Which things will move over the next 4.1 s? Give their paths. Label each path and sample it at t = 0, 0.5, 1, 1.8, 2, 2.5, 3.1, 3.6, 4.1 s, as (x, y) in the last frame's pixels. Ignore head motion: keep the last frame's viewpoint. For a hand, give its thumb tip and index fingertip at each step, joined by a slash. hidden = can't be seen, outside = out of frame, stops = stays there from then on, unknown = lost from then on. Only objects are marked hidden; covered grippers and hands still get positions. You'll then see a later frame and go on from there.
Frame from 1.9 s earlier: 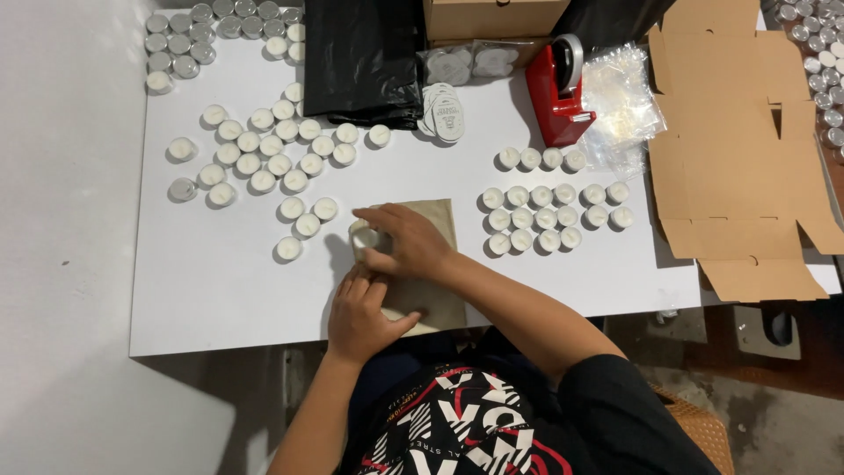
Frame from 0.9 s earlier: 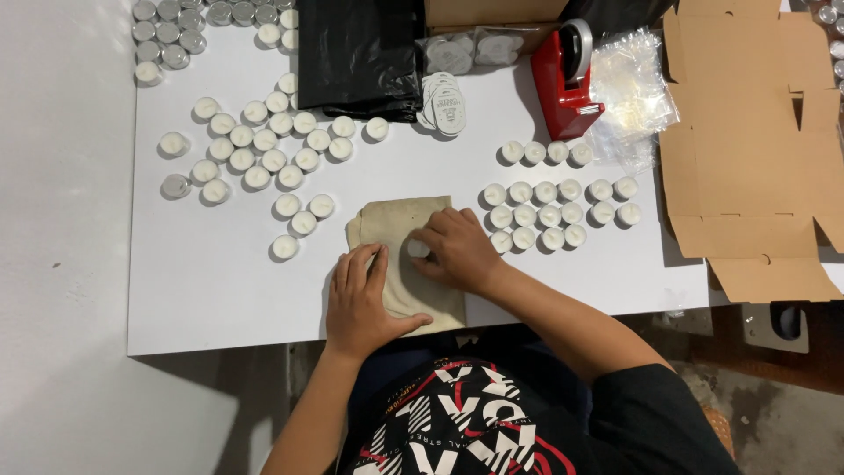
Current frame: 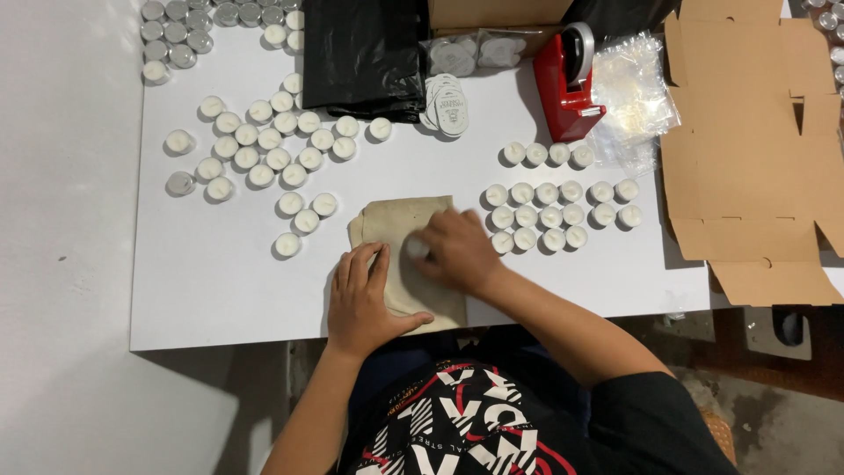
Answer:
white tealight candle: (418, 247) (426, 227) (408, 281) (405, 282) (429, 220) (414, 257) (414, 262) (416, 281) (419, 261)
right hand: (416, 264)/(419, 238) (424, 243)/(428, 218) (405, 296)/(407, 274) (405, 299)/(401, 274) (425, 236)/(428, 212) (412, 272)/(416, 249) (410, 274)/(407, 250) (406, 294)/(416, 274) (410, 275)/(412, 252)

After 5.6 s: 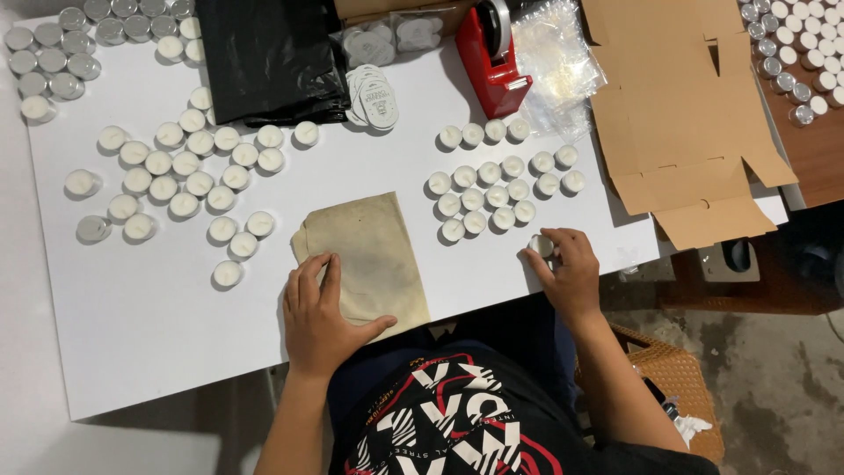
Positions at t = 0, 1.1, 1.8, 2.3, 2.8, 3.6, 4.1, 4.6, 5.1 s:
white tealight candle: (227, 273) (228, 275) (366, 276) (363, 280) hidden hidden hidden hidden hidden
left hand: (392, 317)/(335, 260) (248, 277)/(227, 262) (372, 306)/(347, 247) (381, 321)/(335, 248) (370, 308)/(332, 249) (393, 326)/(326, 245) stops
right hand: (528, 249)/(545, 232) (384, 310)/(379, 281) (378, 288)/(374, 255) (366, 293)/(355, 269) (352, 314)/(345, 298) (362, 242)/(357, 222) (350, 272)/(352, 254) (353, 271)/(344, 254) (374, 231)/(371, 219)

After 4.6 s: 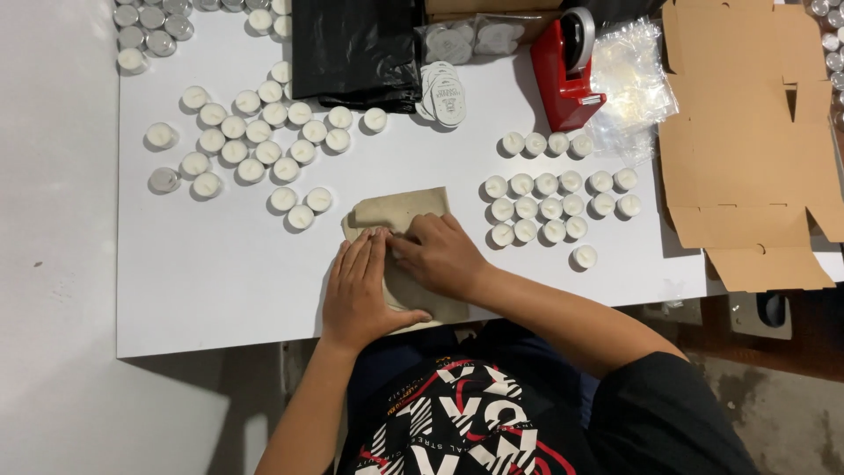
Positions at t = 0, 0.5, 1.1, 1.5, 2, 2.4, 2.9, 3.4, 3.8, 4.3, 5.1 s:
left hand: (428, 319)/(383, 232) (431, 316)/(384, 231) (432, 318)/(384, 230) (417, 299)/(382, 230) (435, 318)/(384, 231) (422, 305)/(383, 231) (422, 315)/(384, 231) (432, 316)/(381, 230) stops
right hand: (400, 259)/(394, 241) (427, 223)/(425, 211) (411, 228)/(411, 210) (386, 296)/(390, 291) (409, 229)/(414, 218) (390, 298)/(393, 293) (421, 245)/(420, 239) (407, 245)/(409, 237) (401, 251)/(405, 245) (409, 228)/(411, 214) (403, 249)/(402, 239)

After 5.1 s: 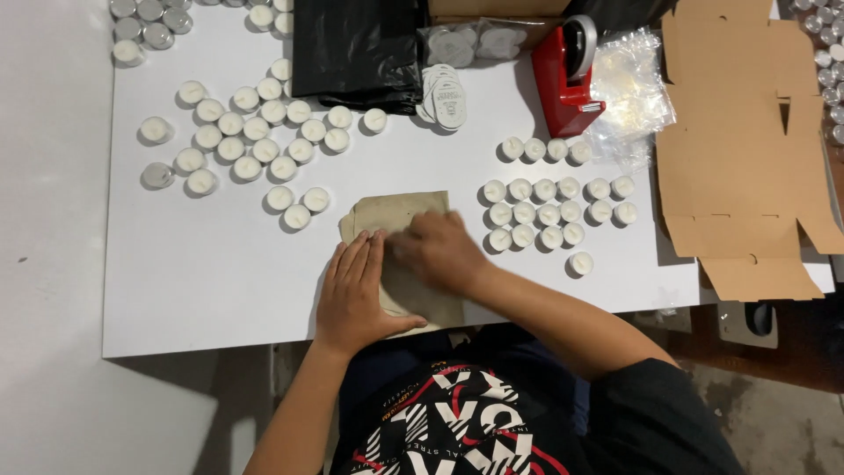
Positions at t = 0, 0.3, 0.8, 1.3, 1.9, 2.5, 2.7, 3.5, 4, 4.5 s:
white tealight candle: (297, 216) (297, 216) (297, 216) (297, 216) (361, 240) (418, 260) (410, 260) (409, 252) (387, 292) (395, 257)
left hand: (426, 324)/(381, 234) (420, 322)/(381, 235) (407, 298)/(380, 233) (433, 324)/(388, 235) (309, 232)/(303, 219) (416, 289)/(405, 229) (413, 307)/(393, 232) (425, 319)/(389, 229) (412, 304)/(386, 230) (422, 325)/(389, 232)
right hand: (401, 253)/(399, 242) (397, 270)/(401, 264) (388, 303)/(385, 298) (549, 266)/(551, 264) (501, 279)/(508, 276) (421, 275)/(415, 256) (414, 268)/(407, 253) (412, 264)/(405, 239) (390, 303)/(389, 285) (394, 265)/(399, 252)

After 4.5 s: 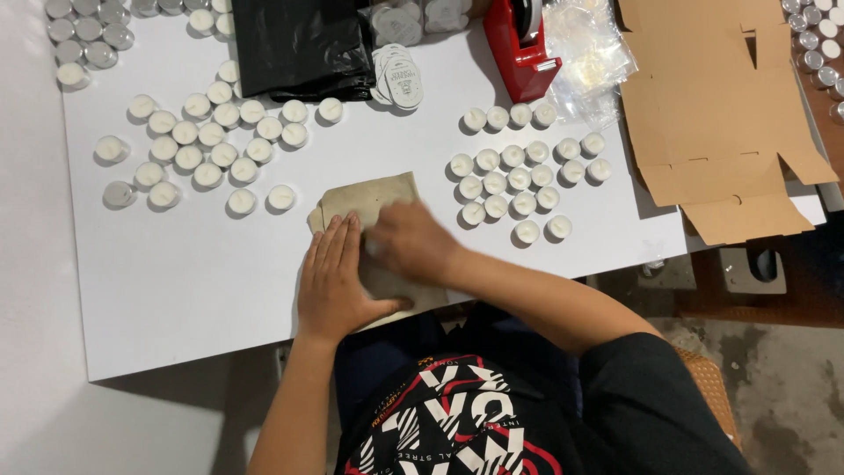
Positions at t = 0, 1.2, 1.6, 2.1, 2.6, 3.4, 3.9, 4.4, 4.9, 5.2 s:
left hand: (404, 309)/(357, 219) (393, 295)/(355, 218) (406, 305)/(355, 218) (393, 293)/(352, 217) (407, 310)/(354, 218) (408, 308)/(350, 217) (408, 305)/(351, 217) (395, 298)/(350, 216) (371, 278)/(347, 217) (392, 289)/(348, 215)
right hand: (370, 253)/(374, 239) (362, 292)/(369, 273) (372, 246)/(377, 232) (363, 288)/(366, 275) (374, 242)/(379, 231) (387, 230)/(384, 210) (384, 226)/(379, 207) (364, 289)/(367, 276) (384, 273)/(383, 263) (372, 276)/(374, 263)

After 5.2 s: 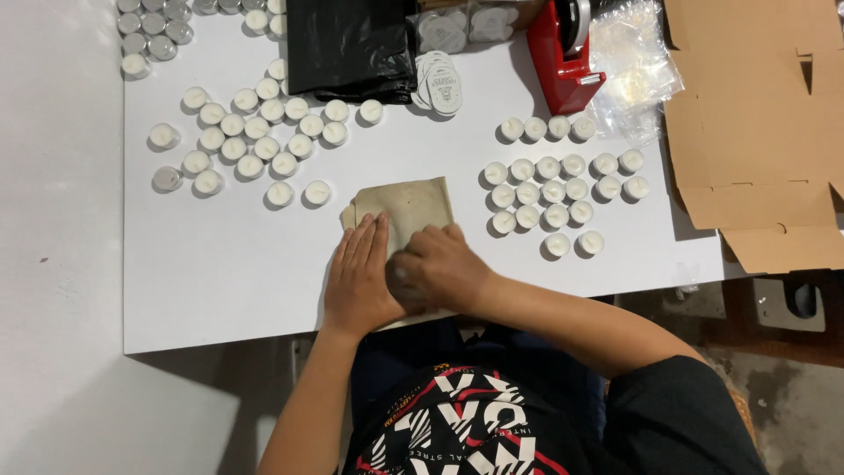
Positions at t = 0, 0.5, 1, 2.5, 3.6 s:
white tealight candle: hidden hidden hidden (445, 276) (525, 244)
left hand: (421, 292)/(385, 216) (434, 312)/(387, 215) (437, 311)/(387, 216) (437, 309)/(394, 219) (324, 210)/(337, 204)
right hand: (403, 278)/(405, 264) (405, 245)/(407, 232) (414, 211)/(420, 197) (442, 287)/(436, 263) (454, 283)/(458, 275)

